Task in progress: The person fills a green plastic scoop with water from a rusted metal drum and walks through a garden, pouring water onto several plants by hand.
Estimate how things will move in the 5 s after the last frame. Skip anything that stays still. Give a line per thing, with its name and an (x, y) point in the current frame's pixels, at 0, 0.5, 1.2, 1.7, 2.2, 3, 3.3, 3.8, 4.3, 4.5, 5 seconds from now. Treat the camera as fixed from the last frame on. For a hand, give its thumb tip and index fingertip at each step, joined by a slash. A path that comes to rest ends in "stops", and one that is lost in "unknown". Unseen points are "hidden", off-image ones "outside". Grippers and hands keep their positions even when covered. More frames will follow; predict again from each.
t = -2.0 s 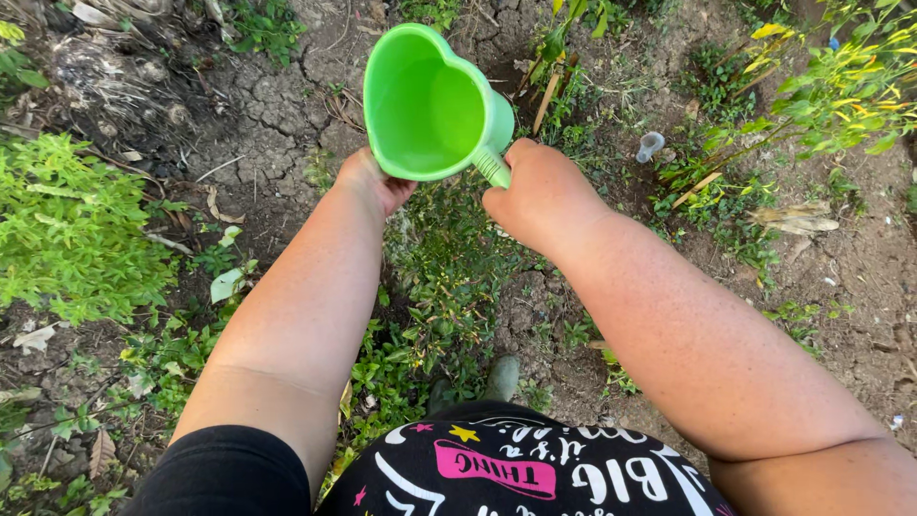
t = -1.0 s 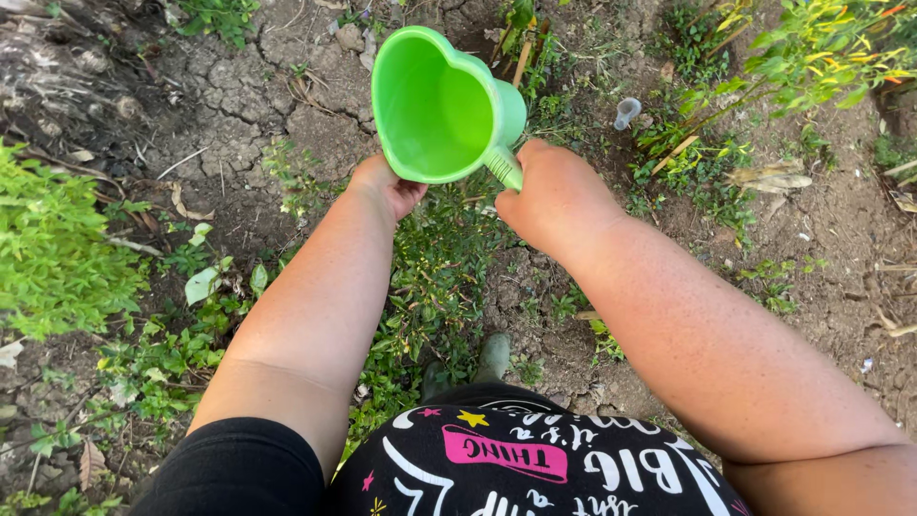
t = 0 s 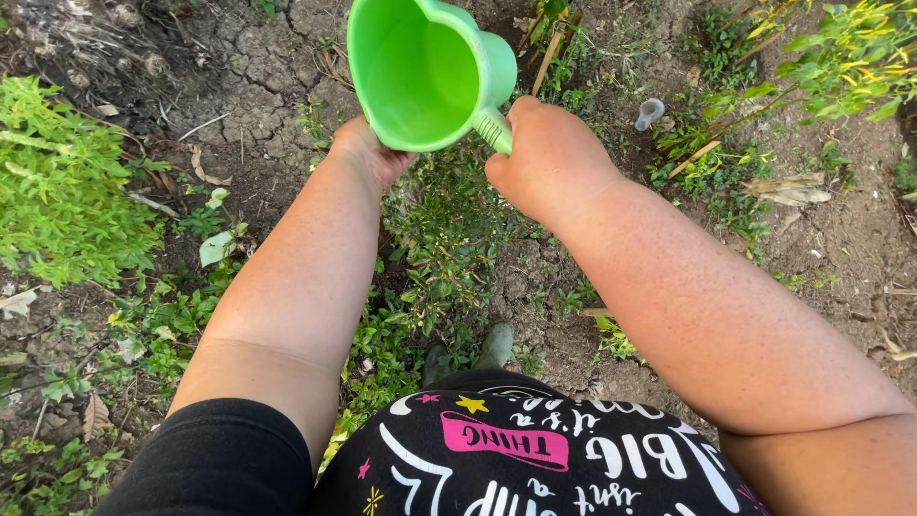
green heart-shaped plastic scoop: (430, 75) (465, 66) (430, 63) (443, 74) (408, 64) (437, 83) (433, 73) (396, 69) (422, 75) (430, 70) (402, 65)
left hand: (397, 103)/(404, 105) (422, 106)/(432, 106) (401, 110)/(409, 112) (405, 118)/(412, 117) (391, 114)/(398, 117) (410, 133)/(416, 136) (416, 124)/(418, 130) (394, 119)/(395, 125) (410, 123)/(412, 128) (412, 122)/(419, 129) (399, 118)/(404, 124)
right hand: (499, 164)/(517, 135) (531, 158)/(553, 130) (505, 154)/(524, 124) (514, 164)/(533, 137) (489, 157)/(509, 124) (507, 184)/(529, 153) (507, 175)/(529, 143) (486, 167)/(502, 134) (506, 175)/(524, 145) (515, 167)/(530, 142) (496, 168)/(506, 138)

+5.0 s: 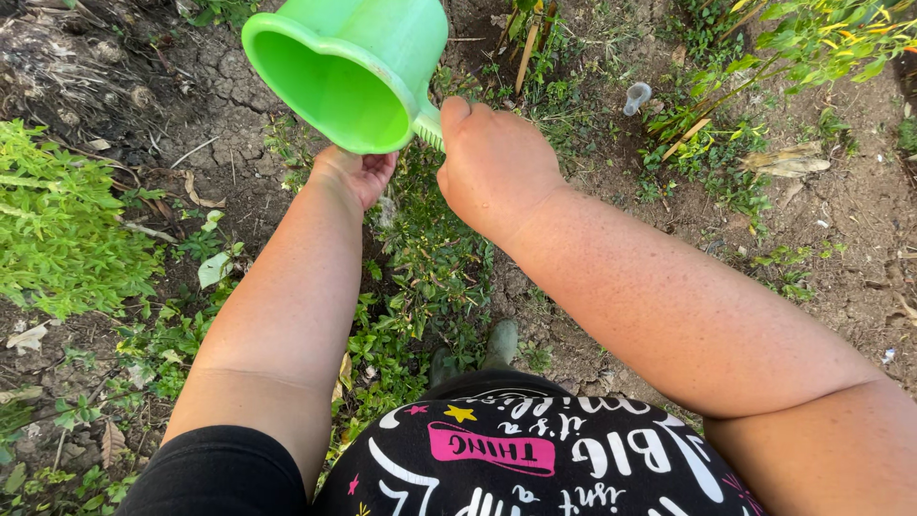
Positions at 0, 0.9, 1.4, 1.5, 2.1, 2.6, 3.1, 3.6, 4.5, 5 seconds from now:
green heart-shaped plastic scoop: (352, 72) (345, 83) (337, 89) (342, 93) (490, 153) (764, 450) outside outside outside outside
left hand: (370, 124)/(376, 130) (373, 133)/(377, 135) (366, 138)/(378, 141) (368, 139)/(381, 140) (423, 152)/(434, 155) (608, 291)/(610, 298) (735, 449)/(730, 451) outside outside outside
right hand: (458, 164)/(465, 133) (455, 188)/(461, 152) (459, 200)/(453, 165) (465, 206)/(457, 170) (541, 271)/(562, 238) outside outside outside outside outside

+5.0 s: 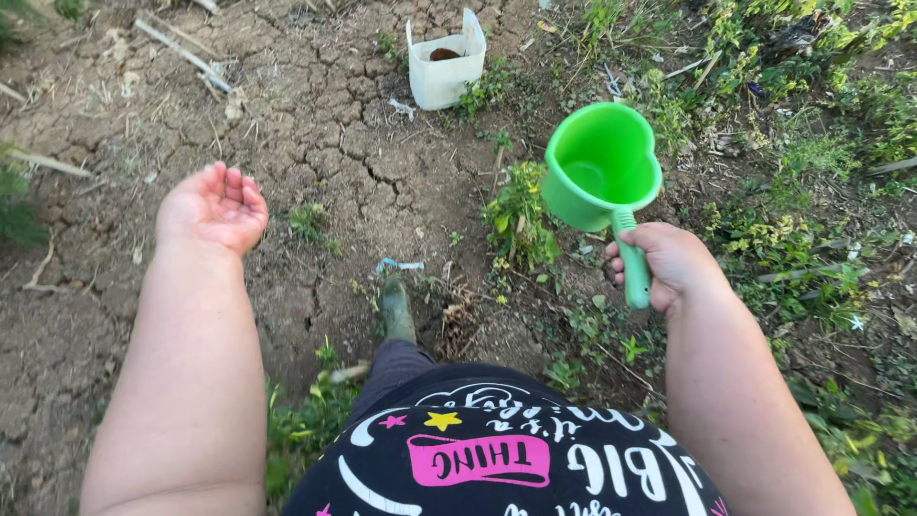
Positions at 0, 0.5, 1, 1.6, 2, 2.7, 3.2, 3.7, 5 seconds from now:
green heart-shaped plastic scoop: (602, 171) (597, 31) outside outside outside outside outside outside outside
left hand: (211, 167)/(221, 167) (184, 39)/(194, 43) outside outside outside outside outside outside outside
right hand: (624, 235)/(616, 239) (596, 89)/(589, 92) (609, 8)/(602, 14) outside outside outside outside outside outside

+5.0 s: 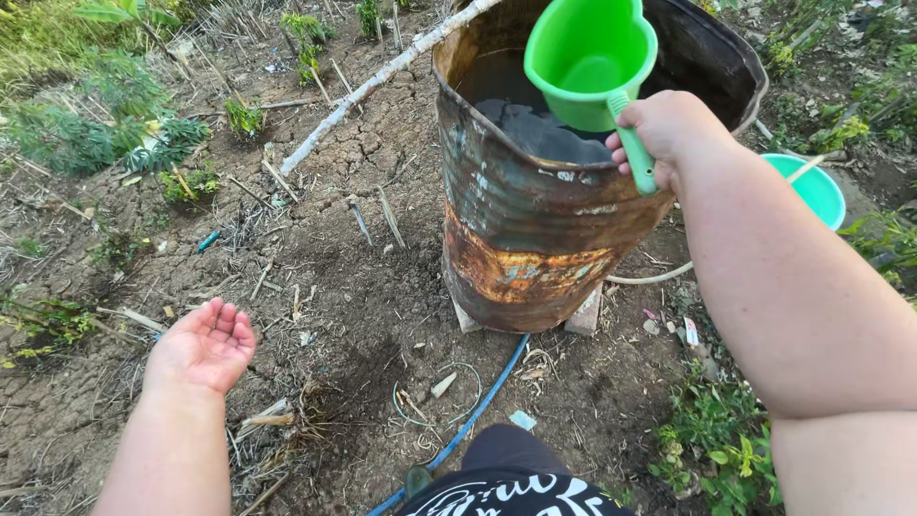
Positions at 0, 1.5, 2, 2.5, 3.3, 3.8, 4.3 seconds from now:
green heart-shaped plastic scoop: (590, 63) (512, 137) (531, 59) (477, 14) (166, 493) outside outside
left hand: (207, 303)/(219, 302) (261, 391)/(269, 386) (265, 338)/(272, 334) (242, 398)/(251, 393) outside outside outside
right hand: (620, 117)/(614, 126) (543, 152)/(550, 155) (576, 86)/(579, 84) (549, 39)/(550, 41) (297, 408)/(292, 405) outside outside

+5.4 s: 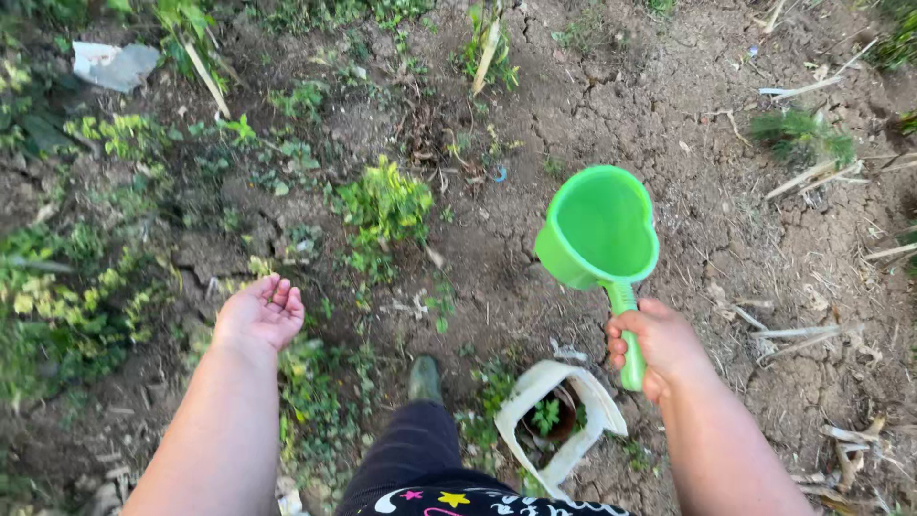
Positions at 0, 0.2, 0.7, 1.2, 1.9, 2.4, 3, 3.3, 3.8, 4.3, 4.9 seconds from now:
green heart-shaped plastic scoop: (599, 232) (594, 151) (605, 35) outside outside outside outside outside outside outside outside
left hand: (268, 280)/(275, 281) (250, 199)/(256, 201) (280, 96)/(287, 97) outside outside outside outside outside outside outside outside
right hand: (614, 322)/(619, 318) (606, 241)/(610, 236) (623, 111)/(626, 109) (688, 12)/(687, 13) outside outside outside outside outside outside outside

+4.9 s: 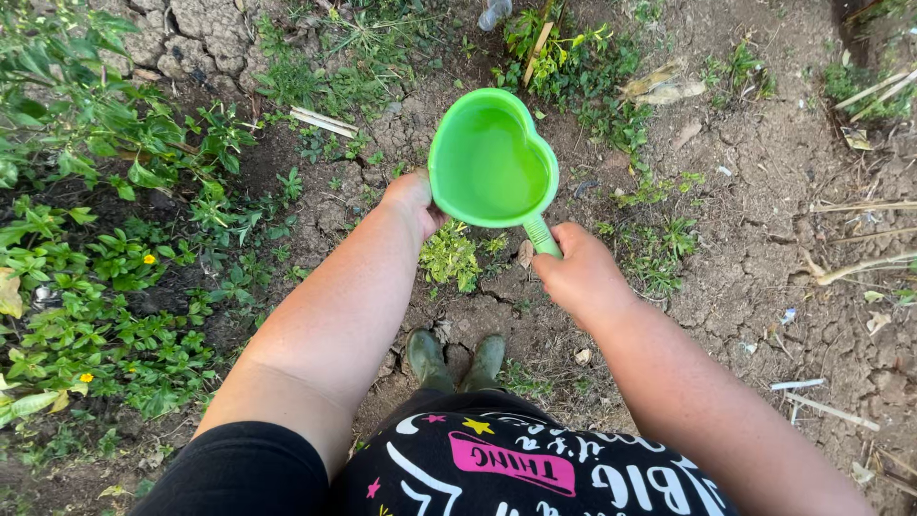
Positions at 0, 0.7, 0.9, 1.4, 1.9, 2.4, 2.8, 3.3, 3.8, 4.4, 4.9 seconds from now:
green heart-shaped plastic scoop: (493, 162) (500, 157) (513, 158) (506, 151) (474, 134) (485, 142) (489, 140) (490, 143) (503, 152) (487, 132) (515, 134)
left hand: (432, 172)/(444, 170) (436, 171)/(453, 165) (457, 170)/(467, 165) (453, 166)/(462, 162) (425, 154)/(432, 150) (432, 163)/(443, 160) (444, 163)/(448, 162) (443, 166)/(447, 166) (455, 178)/(461, 178) (438, 157)/(444, 155) (451, 162)/(460, 161)
right hand: (535, 259)/(537, 249) (542, 260)/(548, 247) (550, 263)/(560, 250) (542, 254)/(553, 243) (518, 237)/(531, 220) (529, 242)/(545, 224) (534, 240)/(552, 221) (537, 244)/(555, 223) (543, 253)/(566, 235) (536, 233)/(551, 217) (555, 237)/(577, 215)

